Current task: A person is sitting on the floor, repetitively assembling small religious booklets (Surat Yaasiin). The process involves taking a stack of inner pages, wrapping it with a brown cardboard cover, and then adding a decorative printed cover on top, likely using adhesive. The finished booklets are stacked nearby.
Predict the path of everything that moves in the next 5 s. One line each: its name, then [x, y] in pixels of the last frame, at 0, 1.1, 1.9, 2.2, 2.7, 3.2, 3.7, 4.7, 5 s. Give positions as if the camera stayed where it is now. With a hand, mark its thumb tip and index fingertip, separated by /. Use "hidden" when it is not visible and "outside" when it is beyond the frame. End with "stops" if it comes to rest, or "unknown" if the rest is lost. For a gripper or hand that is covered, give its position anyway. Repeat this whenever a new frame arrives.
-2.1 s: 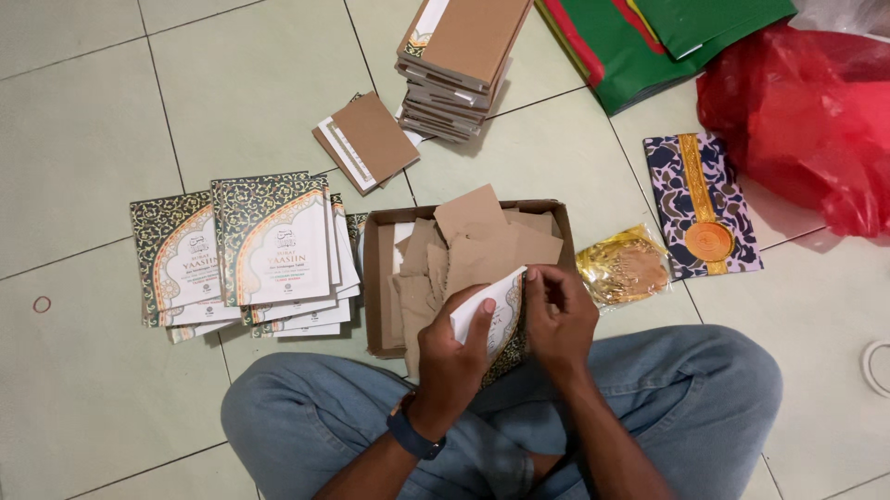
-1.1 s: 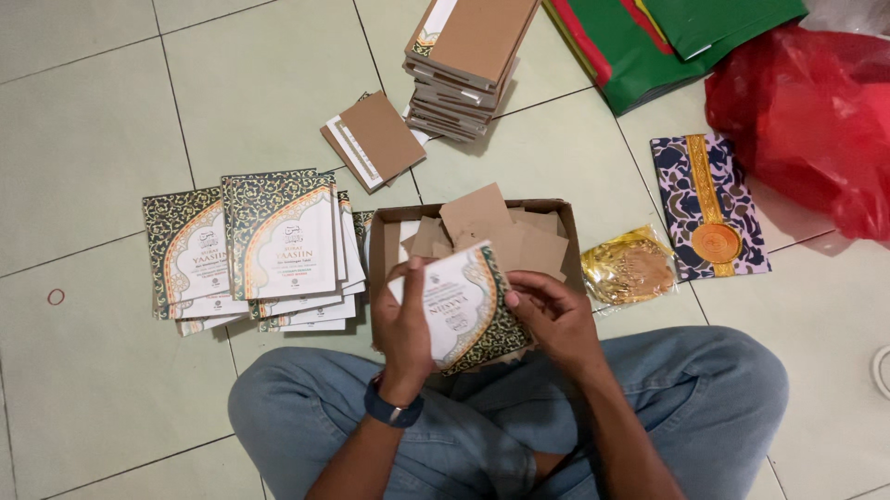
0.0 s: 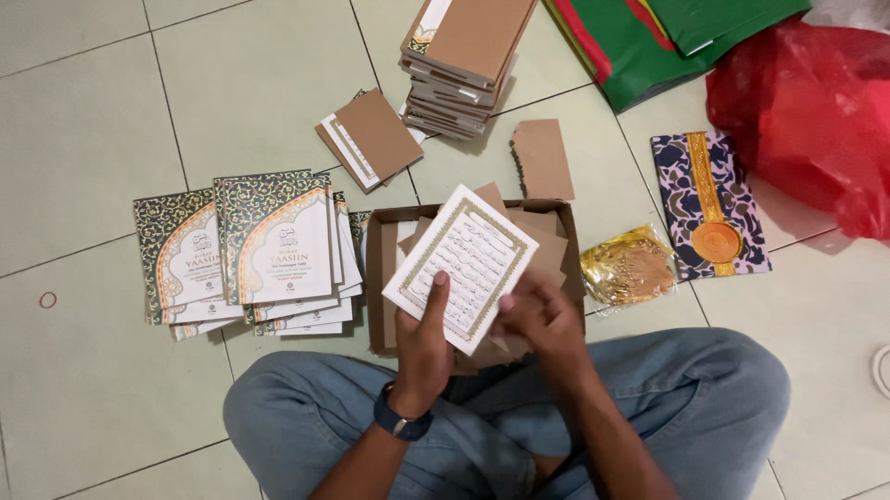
Yaasiin booklet: [460, 268] [477, 238] [210, 279] [189, 273] stops
box of cardboard scraps: [476, 278] [476, 278] [476, 278] [476, 278] [476, 278] [485, 272] [511, 245] [525, 244] [525, 244]
stack of Yaasiin booklets: [274, 237] [274, 237] [274, 237] [272, 236] [270, 235] [284, 232] [273, 233] [309, 228] [313, 230]
stack of Yaasiin booklets: [184, 261] [184, 261] [184, 261] [184, 261] [184, 261] [184, 261] [184, 261] [177, 265] [204, 262]
left hand: [446, 279]/[452, 268] [398, 279]/[404, 252] [163, 298]/[84, 330] [153, 264]/[152, 248] [167, 250]/[192, 241] [193, 251]/[217, 244] [185, 249]/[208, 245] [28, 308]/[137, 287] [160, 336]/[138, 317]
right hand: [506, 311]/[520, 275] [472, 237]/[472, 217] [292, 287]/[323, 250] [273, 219]/[327, 231] [228, 235]/[305, 229] [381, 355]/[391, 317] [365, 293]/[376, 255] [267, 258]/[318, 242] [273, 260]/[324, 246]

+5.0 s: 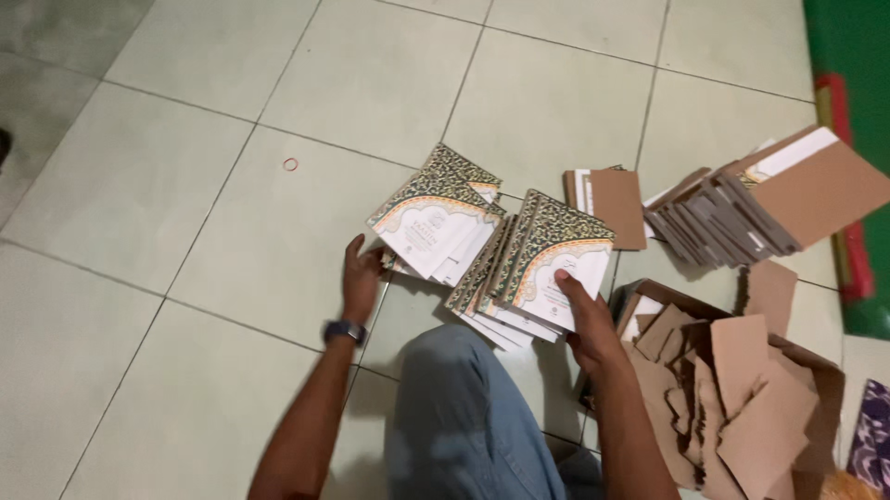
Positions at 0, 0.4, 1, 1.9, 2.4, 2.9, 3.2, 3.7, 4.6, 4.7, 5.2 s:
Yaasiin booklet: [428, 225] [428, 225] [405, 220] [337, 241] stops
stack of Yaasiin booklets: [559, 261] [559, 261] [560, 261] [554, 263] [557, 260] [545, 265] [550, 233] [526, 261] [512, 269] stops
stack of Yaasiin booklets: [437, 219] [439, 219] [419, 223] [351, 235] stops
left hand: [380, 255]/[372, 229] [458, 301]/[389, 269] [429, 304]/[362, 267] [450, 292]/[447, 276] [556, 258]/[500, 241] [550, 281]/[484, 215] [519, 300]/[480, 181] [517, 320]/[480, 210] [514, 331]/[470, 219] stops
right hand: [558, 277]/[568, 282] [554, 277]/[562, 280] [555, 276]/[555, 279] [552, 277]/[558, 279] [556, 272]/[567, 273] [543, 301]/[555, 275] [537, 317]/[571, 234] [519, 317]/[570, 221] [564, 265]/[563, 225] [569, 261]/[569, 219] [598, 256]/[569, 216]

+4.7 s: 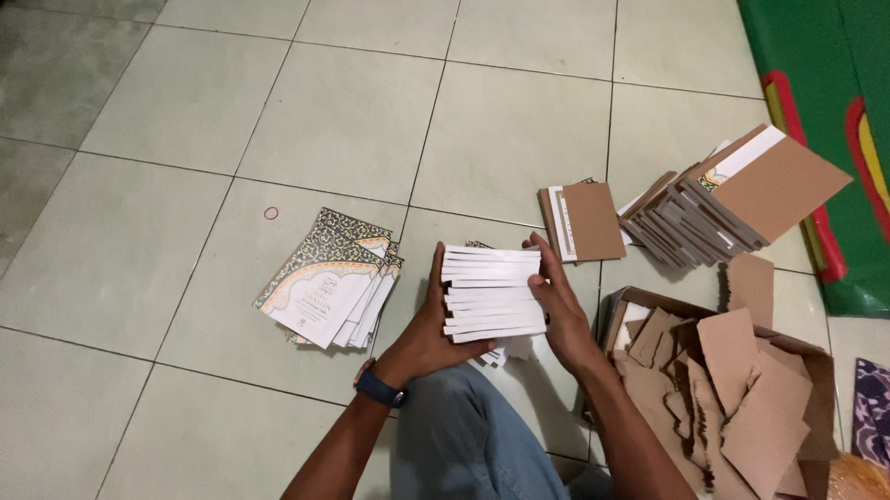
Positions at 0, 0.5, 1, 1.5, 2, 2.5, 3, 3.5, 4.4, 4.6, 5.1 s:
box of cardboard scraps: [719, 393] [719, 393] [719, 393] [719, 393] [719, 393] [719, 393] [719, 393] [719, 393] [719, 393] [719, 393] [775, 407]
stack of Yaasiin booklets: [492, 293] [497, 291] [493, 291] [496, 291] [497, 292] [497, 290] [496, 293] [548, 300] [596, 372] [591, 360] [574, 321]
stack of Yaasiin booklets: [498, 351] [498, 351] [498, 351] [498, 351] [498, 351] [498, 351] [498, 351] [498, 351] [488, 287] [482, 288] [473, 289]
left hand: [499, 358]/[441, 252] [497, 357]/[443, 253] [494, 355]/[439, 250] [493, 351]/[449, 254] [491, 357]/[442, 254] [490, 346]/[422, 254] [489, 354]/[463, 250] [553, 322]/[508, 240] [540, 347]/[553, 319] [538, 328]/[545, 317] [510, 279]/[515, 257]
right hand: [541, 283]/[538, 241] [568, 276]/[538, 239] [571, 272]/[533, 245] [571, 317]/[540, 257] [485, 355]/[545, 253] [483, 349]/[547, 261] [500, 348]/[536, 262] [538, 340]/[572, 296] [603, 376]/[607, 370] [593, 362]/[592, 358] [572, 319]/[587, 326]

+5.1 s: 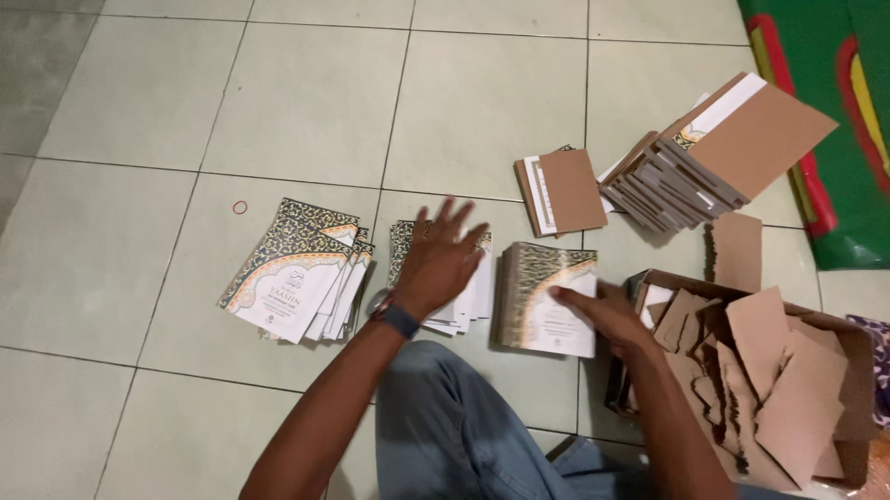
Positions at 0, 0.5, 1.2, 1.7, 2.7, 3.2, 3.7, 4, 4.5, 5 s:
box of cardboard scraps: [751, 378] [726, 370] stops
stack of Yaasiin booklets: [439, 275] [418, 274] [410, 271] [400, 278] [409, 289] [414, 296] [391, 293] [377, 298] [377, 296] [381, 288]
left hand: [481, 261]/[486, 237] [425, 282]/[416, 243] [415, 262]/[394, 251] [405, 281]/[386, 262] [424, 285]/[420, 281] [425, 294]/[422, 284] [422, 331]/[408, 288] [419, 343]/[365, 271] [411, 346]/[356, 267] [414, 339]/[374, 266]
right hand: [546, 298]/[566, 303] [443, 284]/[467, 254] [424, 270]/[491, 267] [414, 291]/[454, 282] [427, 294]/[470, 270] [425, 301]/[470, 269] [414, 338]/[456, 286] [414, 334]/[446, 273] [418, 340]/[447, 246] [415, 336]/[445, 244]

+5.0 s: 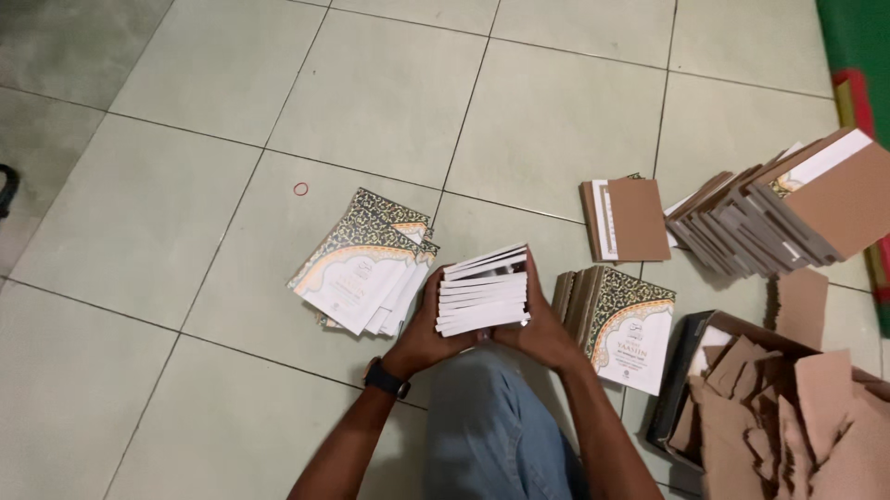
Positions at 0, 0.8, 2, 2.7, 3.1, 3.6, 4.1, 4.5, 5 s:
stack of Yaasiin booklets: [626, 329] [626, 329] [626, 329] [626, 329] [626, 329] [626, 329] [626, 329] [611, 318] [605, 317]
stack of Yaasiin booklets: [483, 292] [487, 294] [490, 288] [496, 285] [613, 265] [706, 332] [698, 334] [690, 331] [675, 329]
left hand: [484, 344]/[451, 265] [486, 349]/[441, 258] [494, 331]/[445, 268] [505, 328]/[448, 260] [620, 305]/[559, 201] [740, 341]/[636, 297] [707, 336]/[623, 302] [624, 271]/[576, 287] [635, 270]/[604, 295]
right hand: [487, 342]/[526, 254] [557, 295]/[529, 268] [514, 359]/[524, 251] [510, 327]/[533, 258] [605, 312]/[651, 250] [693, 327]/[679, 330] [691, 334]/[694, 347] [771, 319]/[678, 321] [725, 309]/[663, 312]

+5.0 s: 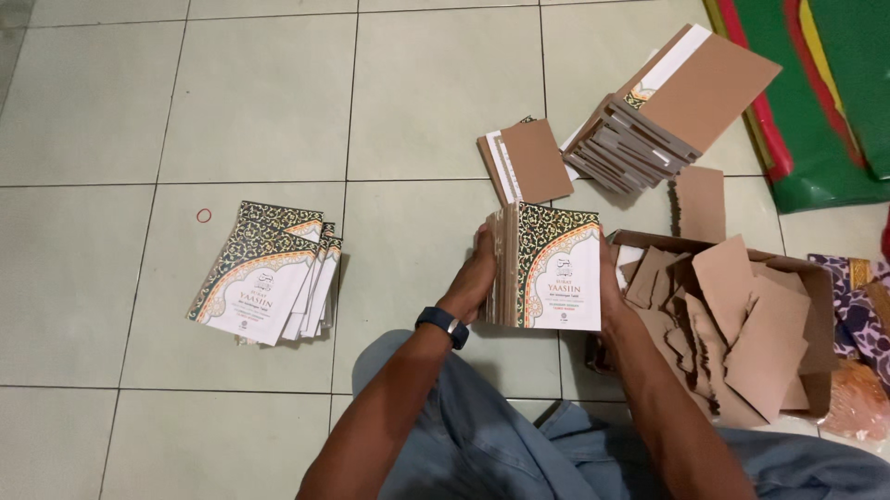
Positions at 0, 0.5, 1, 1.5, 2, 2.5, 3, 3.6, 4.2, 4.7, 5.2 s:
stack of Yaasiin booklets: [268, 274] [268, 274] [268, 274] [264, 276] [278, 272] [278, 276] [240, 305] [250, 283] [292, 282] [231, 291] [233, 295]
left hand: [493, 221]/[494, 250] [484, 225]/[483, 246] [273, 216]/[251, 199] [183, 256]/[249, 263] [210, 257]/[251, 257] [244, 305]/[196, 251] [240, 351]/[158, 300] [224, 325]/[162, 272] [273, 303]/[273, 297] [201, 353]/[156, 297] [218, 341]/[168, 301]
right hand: [600, 235]/[554, 252] [600, 244]/[553, 262] [606, 263]/[566, 268] [407, 342]/[411, 306] [256, 283]/[315, 280] [271, 299]/[299, 261] [237, 354]/[227, 263] [240, 321]/[266, 264] [267, 294]/[331, 263] [236, 344]/[239, 286] [226, 337]/[236, 259]

